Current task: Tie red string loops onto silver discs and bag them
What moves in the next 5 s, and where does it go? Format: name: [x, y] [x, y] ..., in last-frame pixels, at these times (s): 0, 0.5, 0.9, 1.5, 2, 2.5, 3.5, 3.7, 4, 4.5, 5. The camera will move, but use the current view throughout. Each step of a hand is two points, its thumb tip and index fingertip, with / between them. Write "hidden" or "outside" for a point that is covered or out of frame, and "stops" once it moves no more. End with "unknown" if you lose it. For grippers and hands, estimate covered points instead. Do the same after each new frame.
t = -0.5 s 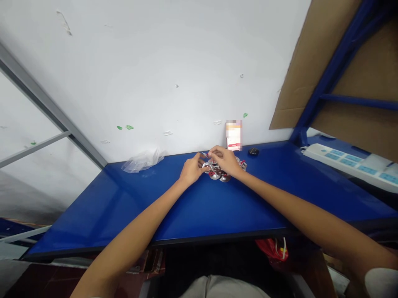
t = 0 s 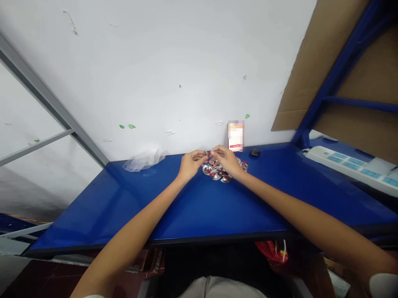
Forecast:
silver disc: [208, 156] [206, 155] [208, 154] [208, 159] [204, 159] [197, 156] hidden hidden hidden [197, 156] [197, 156]
silver disc: hidden hidden hidden hidden hidden [206, 169] [208, 162] [206, 162] [203, 160] [207, 159] [206, 160]
red string loop: hidden [203, 154] [188, 157] [184, 166] hidden hidden hidden hidden hidden [180, 170] [180, 170]
red string loop: hidden hidden hidden hidden hidden hidden [206, 159] [206, 161] [199, 159] [183, 165] [181, 167]
left hand: [209, 157]/[208, 155] [205, 155]/[204, 156] [189, 157]/[188, 159] [182, 168]/[183, 167] [203, 157]/[200, 160] [195, 158]/[195, 159] [207, 162]/[206, 161] [205, 164]/[204, 163] [200, 163]/[197, 163] [184, 165]/[182, 166] [181, 166]/[176, 167]
right hand: [210, 152]/[212, 154] [204, 163]/[202, 152] [205, 162]/[205, 151] [204, 166]/[203, 156] [204, 166]/[202, 155] [208, 167]/[205, 164] [206, 157]/[210, 159] [205, 159]/[209, 160] [204, 160]/[208, 162] [209, 157]/[213, 160] [208, 159]/[211, 161]

